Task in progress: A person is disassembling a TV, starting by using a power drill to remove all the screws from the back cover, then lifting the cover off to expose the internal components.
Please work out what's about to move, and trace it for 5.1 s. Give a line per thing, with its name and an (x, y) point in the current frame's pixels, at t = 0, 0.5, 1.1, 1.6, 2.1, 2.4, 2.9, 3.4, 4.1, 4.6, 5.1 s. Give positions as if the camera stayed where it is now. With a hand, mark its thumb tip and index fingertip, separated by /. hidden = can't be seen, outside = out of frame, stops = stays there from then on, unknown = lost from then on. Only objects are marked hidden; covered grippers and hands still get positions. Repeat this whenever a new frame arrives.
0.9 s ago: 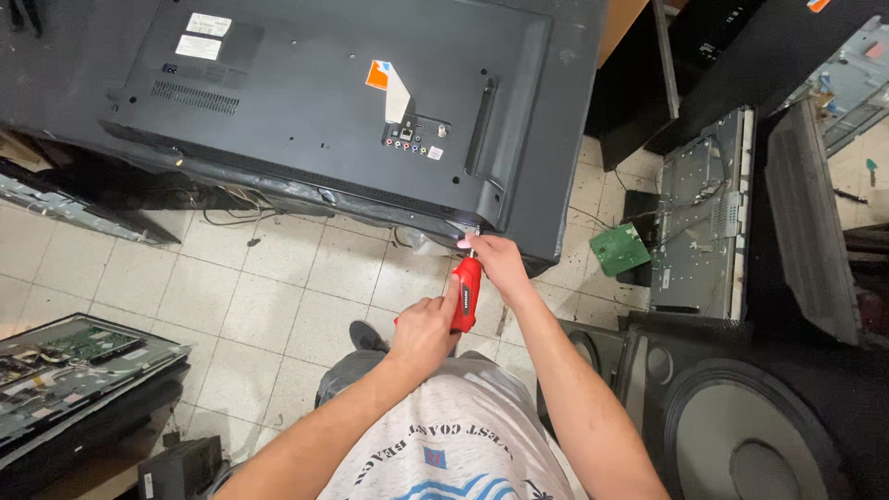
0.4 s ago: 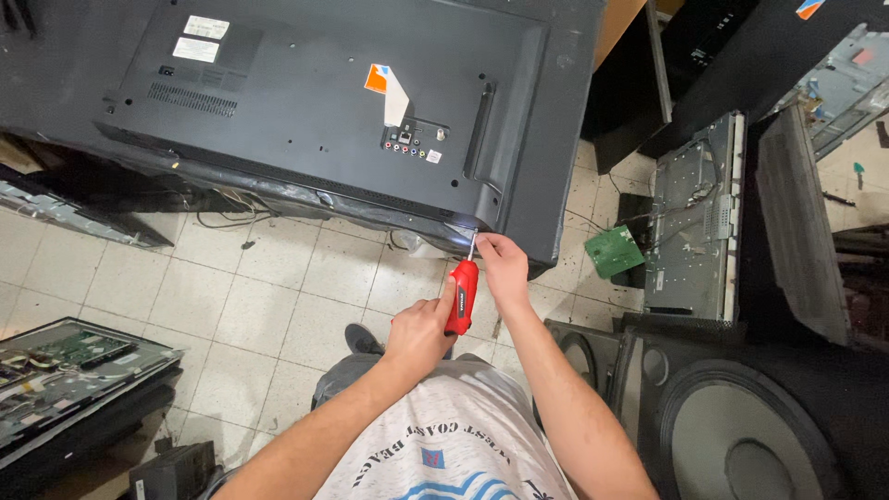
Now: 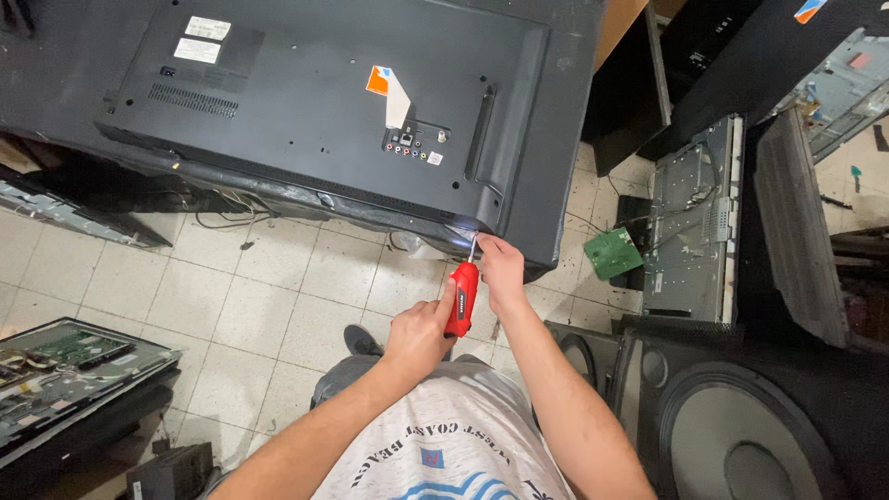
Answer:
red cordless power screwdriver: (461, 299) (460, 300) (461, 299) (458, 299) (390, 307) (293, 291) (23, 118) (78, 77) (49, 71) (73, 69) (93, 108)
left hand: (450, 338)/(451, 282) (448, 337)/(451, 282) (446, 338)/(450, 284) (443, 337)/(449, 284) (383, 347)/(379, 297) (303, 330)/(275, 282) (64, 145)/outside (98, 109)/(55, 68) (29, 82)/(28, 83) (53, 75)/(30, 72) (81, 119)/(91, 113)
right hand: (477, 238)/(476, 237) (476, 232)/(477, 239) (475, 232)/(476, 241) (474, 232)/(470, 236) (493, 244)/(478, 237) (486, 239)/(491, 244) (538, 278)/(535, 279) (534, 288)/(537, 289) (310, 51)/(296, 75) (287, 190)/(297, 208) (302, 202)/(313, 222)

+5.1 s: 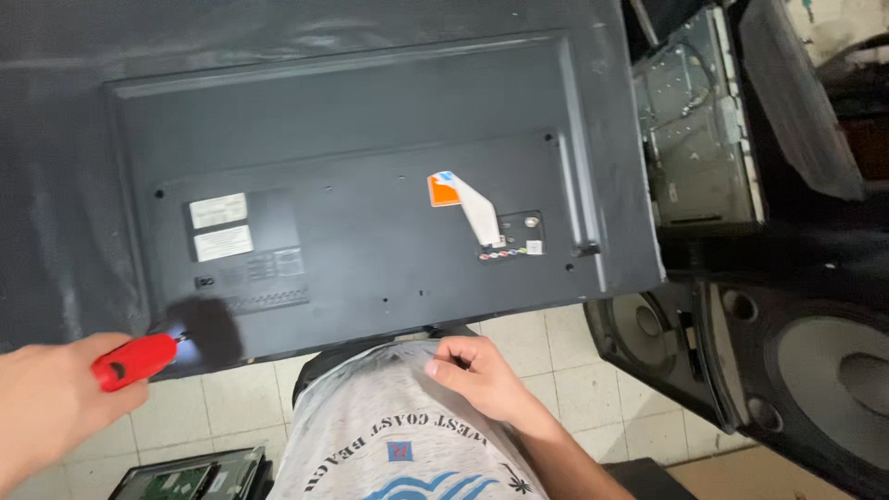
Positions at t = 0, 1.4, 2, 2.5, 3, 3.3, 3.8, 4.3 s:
red cordless power screwdriver: (136, 360) hidden (125, 373) (125, 376) (26, 443) outside (29, 417) (37, 333)
right hand: (427, 364)/(451, 380) (462, 348)/(489, 364) (453, 327)/(477, 340) (372, 333)/(397, 344) (187, 309)/(212, 344) (100, 287)/(144, 300) (44, 219)/(38, 225) (116, 167)/(125, 149)

